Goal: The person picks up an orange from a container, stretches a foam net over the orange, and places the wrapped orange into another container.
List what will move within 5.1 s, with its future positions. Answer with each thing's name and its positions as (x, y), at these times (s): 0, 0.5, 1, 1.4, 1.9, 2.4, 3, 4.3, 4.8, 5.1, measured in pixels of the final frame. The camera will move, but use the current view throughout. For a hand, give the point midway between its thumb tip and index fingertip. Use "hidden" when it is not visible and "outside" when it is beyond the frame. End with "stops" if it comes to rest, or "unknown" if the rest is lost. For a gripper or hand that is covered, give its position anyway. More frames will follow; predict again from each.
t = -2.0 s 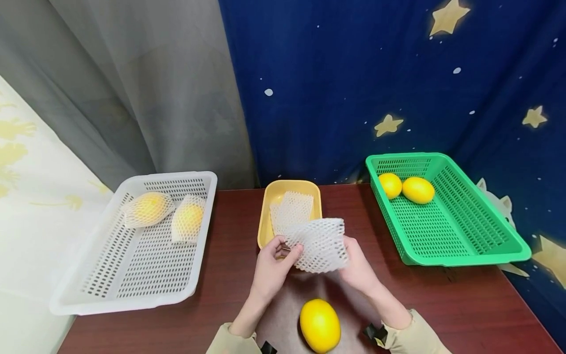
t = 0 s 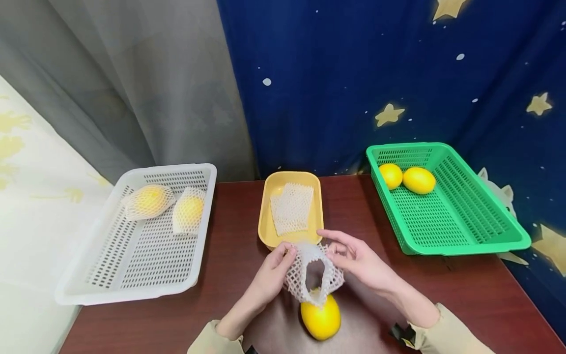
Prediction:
yellow-orange fruit: (321, 317) (321, 317) (321, 310) (320, 312) (322, 302) (315, 269) (303, 229) (307, 239) (293, 225) (294, 225)
white foam net: (313, 272) (320, 305) (322, 307) (321, 296) (322, 282) (319, 241) (300, 198) (305, 208) (297, 213) (296, 212)
left hand: (293, 254) (301, 287) (301, 286) (306, 311) (311, 303) (301, 261) (296, 231) (302, 237) (291, 225) (289, 227)
right hand: (317, 246) (328, 283) (327, 286) (329, 297) (325, 303) (316, 274) (310, 229) (317, 223) (304, 235) (301, 236)

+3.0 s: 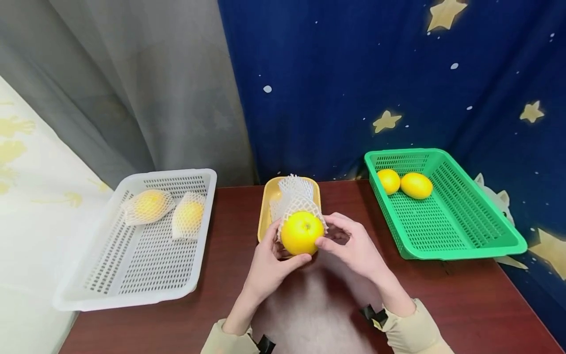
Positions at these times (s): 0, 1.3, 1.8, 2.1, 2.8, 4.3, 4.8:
yellow-orange fruit: (302, 233) (307, 243) (293, 229) (293, 229) (294, 226) (308, 215) (296, 220)
white foam net: (299, 203) (304, 212) (296, 217) (295, 216) (294, 216) (308, 215) (297, 224)
left hand: (296, 235) (302, 241) (290, 229) (288, 231) (281, 224) stops
right hand: (309, 232) (316, 227) (304, 238) (300, 240) (296, 237) (309, 231) (299, 241)

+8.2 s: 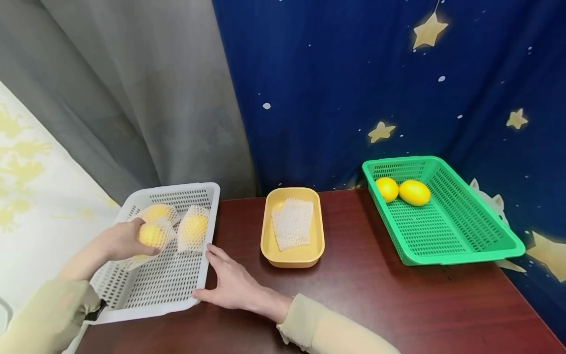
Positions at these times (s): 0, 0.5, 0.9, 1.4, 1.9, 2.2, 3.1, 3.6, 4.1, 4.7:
yellow-orange fruit: (149, 238) (159, 239) (158, 243) (157, 248) (168, 259) stops
white foam net: (152, 238) (161, 240) (159, 244) (157, 250) (166, 260) stops
right hand: (194, 272) (194, 273) (194, 273) (194, 274) (202, 258) (237, 234) (376, 165) (401, 178) (408, 190) (406, 199)

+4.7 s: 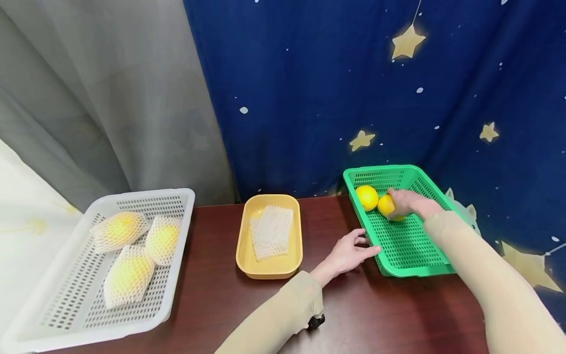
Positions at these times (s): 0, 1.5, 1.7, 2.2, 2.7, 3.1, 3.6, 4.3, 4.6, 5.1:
yellow-orange fruit: (392, 206) (354, 262) (341, 293) (327, 335) (321, 333) stops
left hand: (369, 240) (360, 239) (364, 238) (364, 238) (363, 237) (340, 230) (263, 238) (232, 250) stops
right hand: (385, 207) (346, 264) (333, 295) (316, 340) (310, 337) (305, 338) (293, 264) (272, 244) stops

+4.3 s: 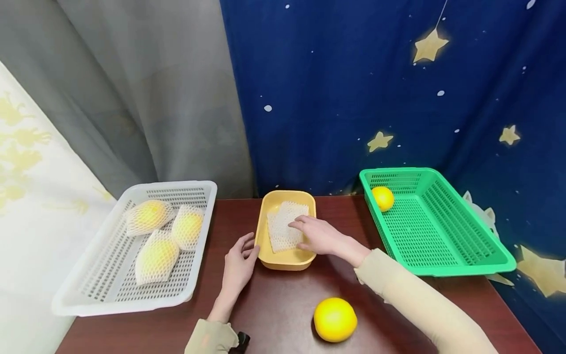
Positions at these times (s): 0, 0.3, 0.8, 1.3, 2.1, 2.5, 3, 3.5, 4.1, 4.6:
white foam net: (289, 225) (289, 225) (288, 223) (286, 218) (306, 229) (311, 248) (305, 268) (314, 274) (306, 283) (313, 279)
left hand: (251, 241) (252, 242) (252, 242) (252, 242) (258, 234) (285, 246) (288, 261) (299, 267) (299, 273) (300, 265)
right hand: (288, 237) (287, 237) (290, 237) (290, 221) (320, 228) (322, 250) (310, 273) (310, 264) (306, 260) (312, 262)

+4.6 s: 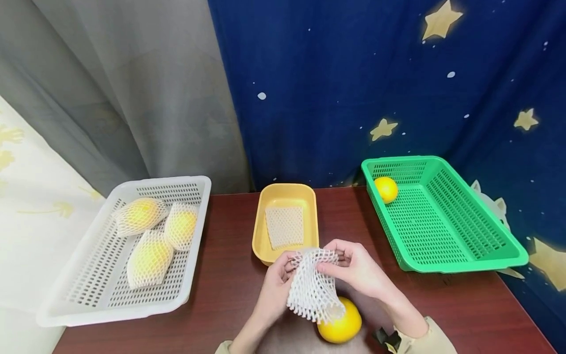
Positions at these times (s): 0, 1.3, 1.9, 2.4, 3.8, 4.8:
yellow-orange fruit: (340, 321) (340, 321) (337, 319) (337, 309) (294, 246) (288, 240)
white foam net: (315, 285) (339, 310) (340, 307) (334, 289) (296, 219) (293, 225)
left hand: (301, 265) (314, 297) (320, 320) (322, 307) (285, 246) (279, 243)
right hand: (314, 263) (350, 292) (355, 311) (339, 308) (302, 247) (305, 251)

